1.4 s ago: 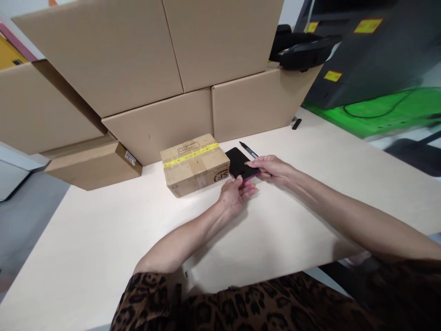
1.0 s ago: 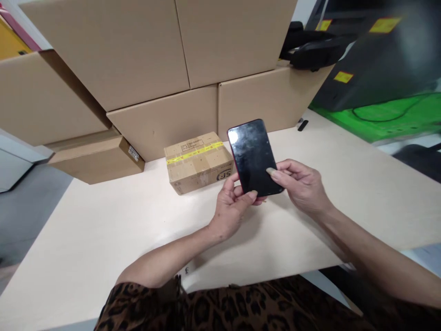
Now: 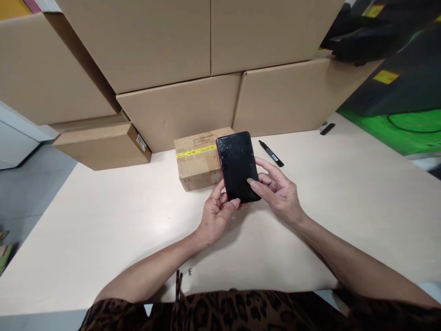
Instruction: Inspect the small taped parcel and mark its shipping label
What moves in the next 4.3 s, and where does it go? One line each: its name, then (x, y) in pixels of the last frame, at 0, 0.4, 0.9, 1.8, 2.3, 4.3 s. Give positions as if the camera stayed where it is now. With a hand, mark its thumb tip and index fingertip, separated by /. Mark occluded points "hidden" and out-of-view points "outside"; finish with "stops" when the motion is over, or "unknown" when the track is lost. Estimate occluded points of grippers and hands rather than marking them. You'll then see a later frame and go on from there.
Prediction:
black smartphone with red case: (238, 168) (245, 163) (237, 166) (248, 165) (276, 148) (279, 163)
small cardboard parcel with yellow tape: (200, 160) (200, 160) (200, 160) (200, 160) (200, 160) (215, 150)
left hand: (241, 199)/(231, 174) (244, 200)/(232, 173) (240, 198)/(232, 172) (243, 200)/(234, 173) (248, 203)/(235, 170) (192, 163)/(179, 146)
right hand: (251, 182)/(251, 158) (252, 185)/(254, 159) (248, 188)/(250, 159) (251, 183)/(251, 156) (273, 165)/(271, 159) (238, 146)/(237, 146)

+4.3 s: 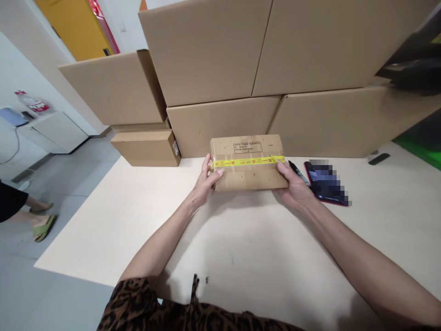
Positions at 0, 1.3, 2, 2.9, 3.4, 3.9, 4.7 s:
small cardboard parcel with yellow tape: (248, 163) (250, 181) (249, 156) (257, 169) (268, 166) (260, 172) (244, 170)
left hand: (225, 171)/(211, 154) (198, 152)/(216, 156) (205, 162)/(202, 155) (216, 173)/(217, 151) (208, 175)/(223, 155) (222, 168)/(222, 154) (210, 163)/(200, 159)
right hand: (274, 163)/(270, 161) (266, 207)/(280, 187) (291, 163)/(272, 146) (278, 188)/(274, 153) (287, 198)/(315, 133) unknown

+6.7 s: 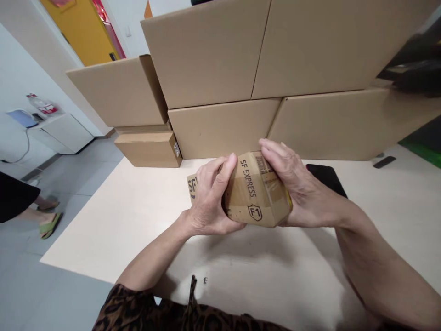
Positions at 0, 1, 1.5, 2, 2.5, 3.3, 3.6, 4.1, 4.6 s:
small cardboard parcel with yellow tape: (245, 188) (251, 167) (249, 168) (249, 161) (241, 154) (245, 153) (244, 153) (240, 157) (245, 155)
left hand: (253, 220)/(237, 155) (221, 197)/(216, 150) (212, 171)/(208, 147) unknown
right hand: (255, 216)/(261, 150) (261, 190)/(275, 129) (273, 163)/(275, 146) (276, 151)/(271, 154) (270, 162)/(265, 142) (274, 164)/(268, 139) (273, 163)/(267, 139) (269, 165)/(264, 143) (275, 156)/(262, 146)

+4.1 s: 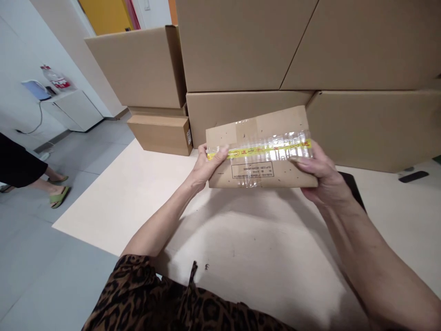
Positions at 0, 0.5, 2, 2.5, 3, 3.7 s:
small cardboard parcel with yellow tape: (260, 149) (265, 148) (262, 171) (266, 170) (279, 168) (265, 172)
right hand: (294, 160)/(290, 137) (301, 152)/(285, 140) (280, 159)/(271, 149) (267, 180)/(271, 148) (251, 197)/(252, 159) (275, 180)/(271, 150)

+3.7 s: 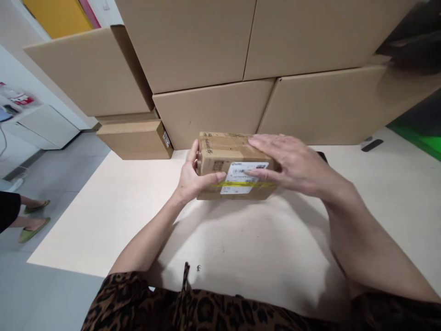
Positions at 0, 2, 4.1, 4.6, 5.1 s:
small cardboard parcel with yellow tape: (238, 166) (240, 157) (246, 141) (237, 152) (237, 150)
right hand: (246, 173)/(241, 144) (254, 180)/(273, 110) (266, 139)/(264, 140) unknown

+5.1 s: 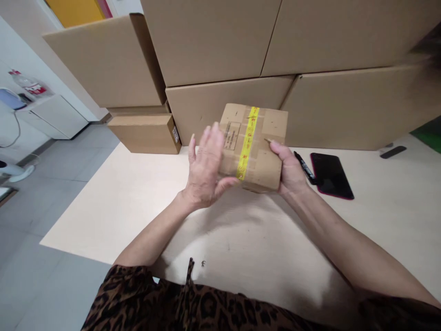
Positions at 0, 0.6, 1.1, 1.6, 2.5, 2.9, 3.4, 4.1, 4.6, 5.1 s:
small cardboard parcel with yellow tape: (252, 147) (239, 155) (235, 160) (248, 148) (246, 153) (234, 143) (236, 145) (238, 142) (255, 153) (286, 174)
left hand: (240, 188)/(229, 137) (256, 213)/(247, 154) (255, 210)/(245, 148) (239, 182)/(224, 131) (211, 153)/(227, 161) (200, 149)/(215, 149) (201, 153)/(216, 151) (204, 152)/(223, 147) (211, 150)/(228, 159) unknown
right hand: (268, 142)/(260, 144) (254, 154)/(261, 143) (251, 161)/(256, 139) (266, 151)/(269, 131) (281, 190)/(272, 125) (268, 204)/(256, 133) (266, 199)/(258, 134) (227, 203)/(223, 167) (291, 177)/(322, 101) (307, 207)/(309, 114)

